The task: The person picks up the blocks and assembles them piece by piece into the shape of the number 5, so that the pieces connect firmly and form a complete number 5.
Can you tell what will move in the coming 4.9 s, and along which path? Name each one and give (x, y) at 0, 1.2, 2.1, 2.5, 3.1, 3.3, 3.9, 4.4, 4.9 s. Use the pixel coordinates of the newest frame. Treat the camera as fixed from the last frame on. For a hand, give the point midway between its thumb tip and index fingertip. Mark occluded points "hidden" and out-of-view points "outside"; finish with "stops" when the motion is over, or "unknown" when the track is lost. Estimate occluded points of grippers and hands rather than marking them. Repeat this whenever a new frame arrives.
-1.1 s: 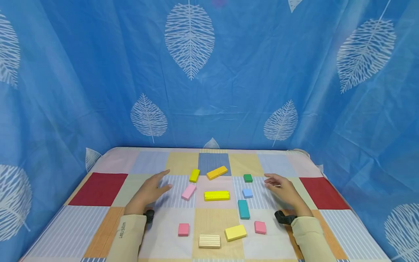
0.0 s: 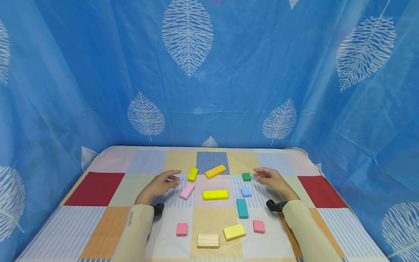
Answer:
left hand: (181, 178) (190, 174) stops
right hand: (257, 176) (245, 168) (236, 165) (232, 166) (225, 168) (224, 168) (224, 169) stops

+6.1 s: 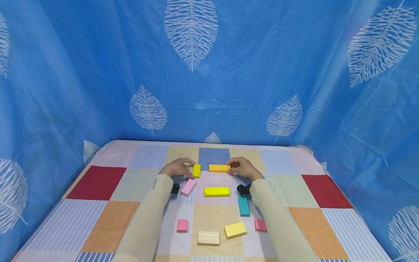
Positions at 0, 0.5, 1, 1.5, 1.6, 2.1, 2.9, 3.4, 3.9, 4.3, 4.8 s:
right hand: (229, 169) (228, 169) (228, 169) (226, 169) (226, 169) (226, 169) (228, 164) (244, 159) (254, 169) (253, 174) (252, 174)

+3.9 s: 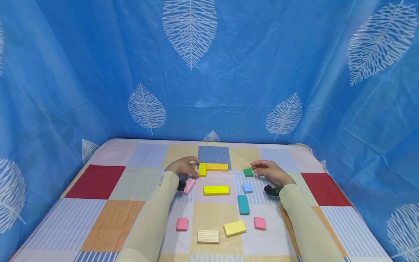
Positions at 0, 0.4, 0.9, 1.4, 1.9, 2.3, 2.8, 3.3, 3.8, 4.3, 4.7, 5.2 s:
small green block: (248, 172) (248, 173) (248, 172) (242, 170) (237, 168) (235, 168) stops
right hand: (253, 168) (252, 172) (252, 172) (246, 170) (241, 168) (238, 168) (235, 168) (235, 168) (235, 168) (235, 165) (238, 165) (238, 162)

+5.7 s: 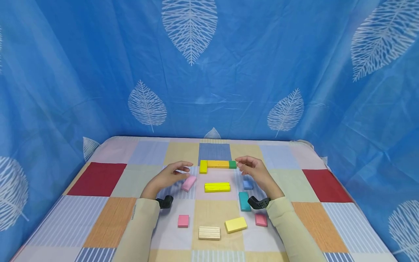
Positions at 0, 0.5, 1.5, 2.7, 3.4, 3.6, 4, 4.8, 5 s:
light pink rectangular block: (189, 183) (189, 183) (189, 183) (195, 183) (198, 182) (199, 182) (201, 182) stops
left hand: (191, 171) (189, 174) (187, 183) (193, 183) (195, 183) (196, 183) stops
right hand: (238, 163) (233, 172) (230, 188) (231, 187) (235, 187) stops

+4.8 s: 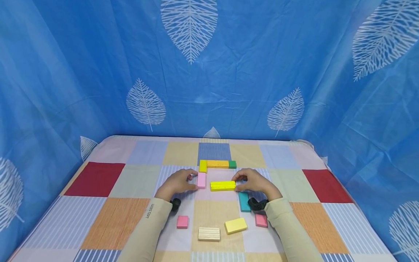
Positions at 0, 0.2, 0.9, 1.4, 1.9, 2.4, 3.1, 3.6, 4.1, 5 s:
right hand: (235, 187) (235, 186) (234, 186) (234, 186) (232, 184) (231, 184) (230, 183) (230, 183) (234, 180) (250, 182)

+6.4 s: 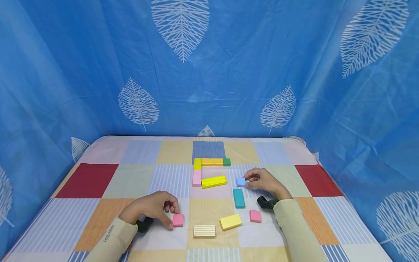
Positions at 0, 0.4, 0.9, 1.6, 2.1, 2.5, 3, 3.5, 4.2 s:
small light blue block: (241, 182) (239, 181) (236, 181) (232, 182) stops
right hand: (246, 183) (243, 182) (241, 183) (238, 183) (237, 184) (236, 184) (236, 184) (236, 178) (246, 177)

